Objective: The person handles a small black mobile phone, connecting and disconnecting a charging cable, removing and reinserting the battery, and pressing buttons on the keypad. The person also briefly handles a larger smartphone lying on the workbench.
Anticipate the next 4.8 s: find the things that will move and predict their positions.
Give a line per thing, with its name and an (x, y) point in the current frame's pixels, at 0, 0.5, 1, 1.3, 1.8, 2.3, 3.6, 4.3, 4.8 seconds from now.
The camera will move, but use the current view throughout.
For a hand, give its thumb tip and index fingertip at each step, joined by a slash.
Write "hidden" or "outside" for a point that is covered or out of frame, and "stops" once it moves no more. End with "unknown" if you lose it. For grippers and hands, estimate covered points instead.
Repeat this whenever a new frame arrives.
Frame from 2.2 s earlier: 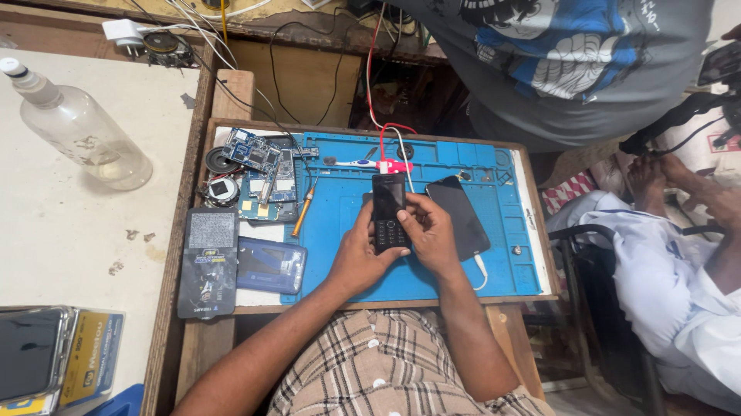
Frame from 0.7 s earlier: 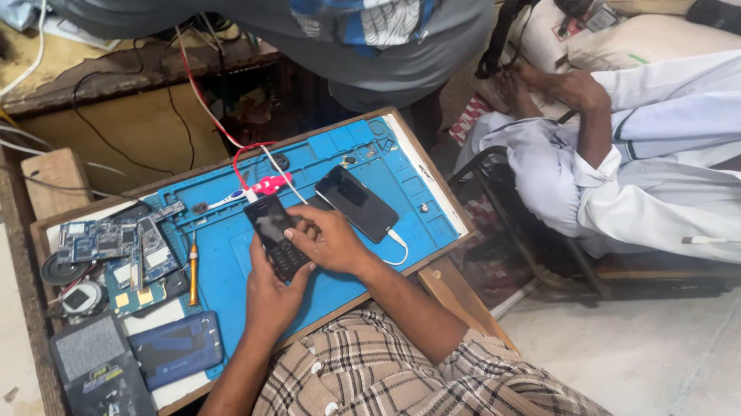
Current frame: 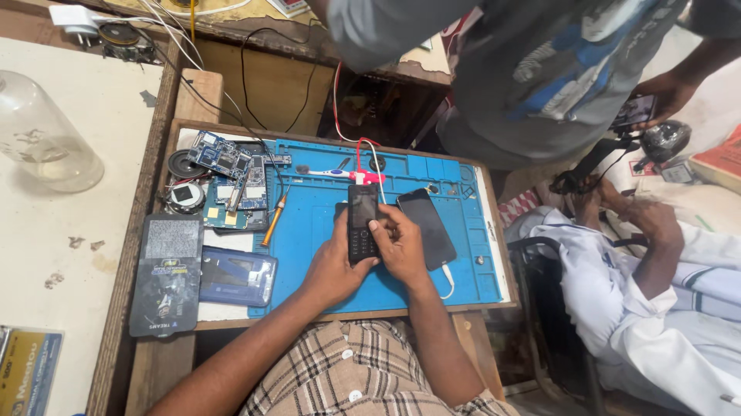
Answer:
left hand: (375, 261)/(349, 203) (373, 260)/(349, 202) (374, 259)/(348, 200) (377, 262)/(349, 207) (374, 255)/(349, 200) (372, 250)/(347, 194) (369, 253)/(349, 197) (364, 253)/(344, 200) (362, 252)/(343, 200)

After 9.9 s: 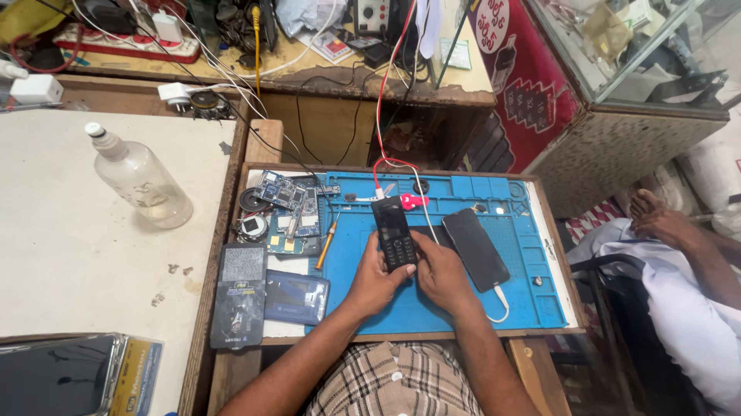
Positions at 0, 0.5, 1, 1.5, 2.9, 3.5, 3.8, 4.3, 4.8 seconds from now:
small black keypad phone: (395, 235) (395, 235) (395, 235) (393, 235) (388, 240) (394, 238) (403, 242) (411, 244) (412, 243)
left hand: (412, 268)/(393, 230) (412, 268)/(393, 231) (410, 268)/(395, 233) (411, 267)/(390, 233) (404, 256)/(394, 230) (405, 256)/(396, 239) (405, 261)/(402, 246) (411, 262)/(405, 240) (412, 263)/(405, 237)
right hand: (424, 257)/(410, 230) (423, 259)/(409, 232) (422, 260)/(406, 232) (422, 259)/(406, 232) (409, 284)/(399, 249) (413, 271)/(411, 251) (422, 260)/(415, 252) (424, 261)/(421, 258) (425, 262)/(421, 258)

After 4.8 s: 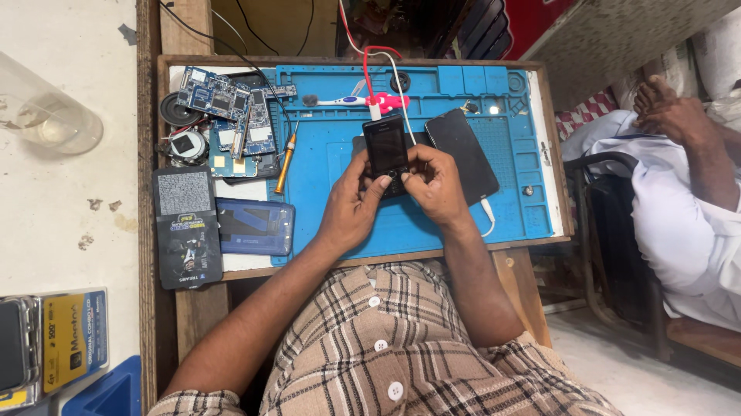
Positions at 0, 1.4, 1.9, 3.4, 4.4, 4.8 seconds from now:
small black keypad phone: (388, 154) (392, 158) (373, 187) (392, 202) stops
red charging cable: (368, 49) (368, 49) (345, 66) (427, 104) (432, 117) (432, 113)
left hand: (388, 178)/(380, 146) (389, 179)/(383, 149) (348, 151)/(352, 140) (412, 226)/(395, 190) (402, 210)/(390, 185) (401, 209)/(391, 184)
right hand: (404, 175)/(400, 170) (409, 179)/(410, 178) (386, 197)/(391, 189) (410, 174)/(403, 169) (405, 188)/(408, 179) (401, 184)/(406, 176)

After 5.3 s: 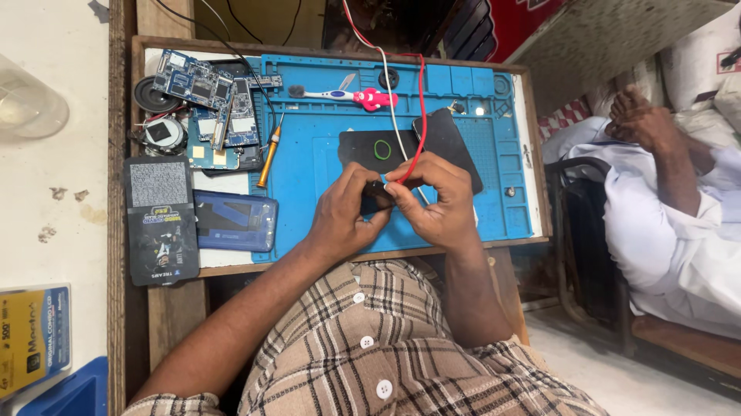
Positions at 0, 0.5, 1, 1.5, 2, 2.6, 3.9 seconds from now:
small black keypad phone: (375, 196) (375, 195) (374, 195) (377, 195) (375, 193) (343, 177) (348, 154)
red charging cable: (423, 106) (423, 102) (424, 103) (421, 96) (428, 93) (333, 49) (333, 49)
left hand: (387, 207)/(378, 179) (389, 205)/(379, 179) (388, 205)/(378, 180) (387, 206)/(380, 178) (387, 204)/(375, 177) (362, 168)/(339, 142) (373, 171)/(320, 118)
right hand: (386, 187)/(393, 177) (386, 187)/(391, 176) (387, 187)/(392, 177) (390, 187)/(395, 177) (388, 184)/(393, 173) (375, 187)/(365, 162) (383, 188)/(369, 158)

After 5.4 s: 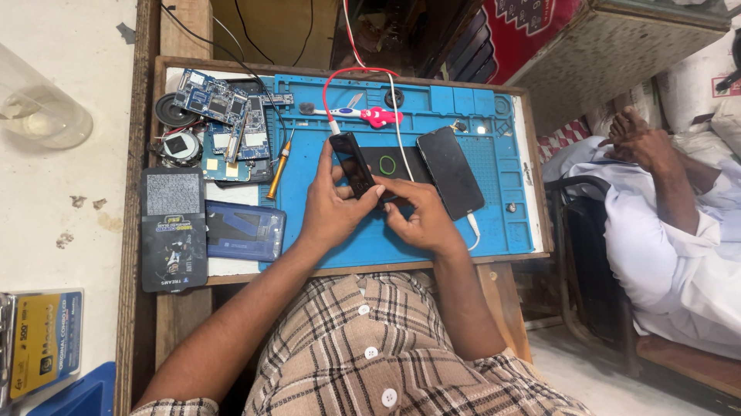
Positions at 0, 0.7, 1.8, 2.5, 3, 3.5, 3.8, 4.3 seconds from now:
small black keypad phone: (355, 169) (354, 170) (346, 194) (343, 192) (348, 190) (347, 191) (338, 189) (336, 188)
black phone battery: hidden hidden (348, 208) (411, 210) (408, 207) (405, 205) (403, 204) (398, 184)
left hand: (376, 189)/(328, 135) (371, 192)/(332, 138) (317, 168)/(364, 160) (309, 167)/(363, 165) (325, 172)/(362, 166) (326, 174)/(362, 168) (308, 165)/(356, 164) (300, 161)/(355, 165)
right hand: (390, 209)/(374, 175) (386, 203)/(374, 174) (343, 246)/(358, 186) (392, 200)/(391, 196) (352, 235)/(359, 217) (351, 234)/(359, 217) (383, 211)/(382, 190) (391, 188)/(408, 149)

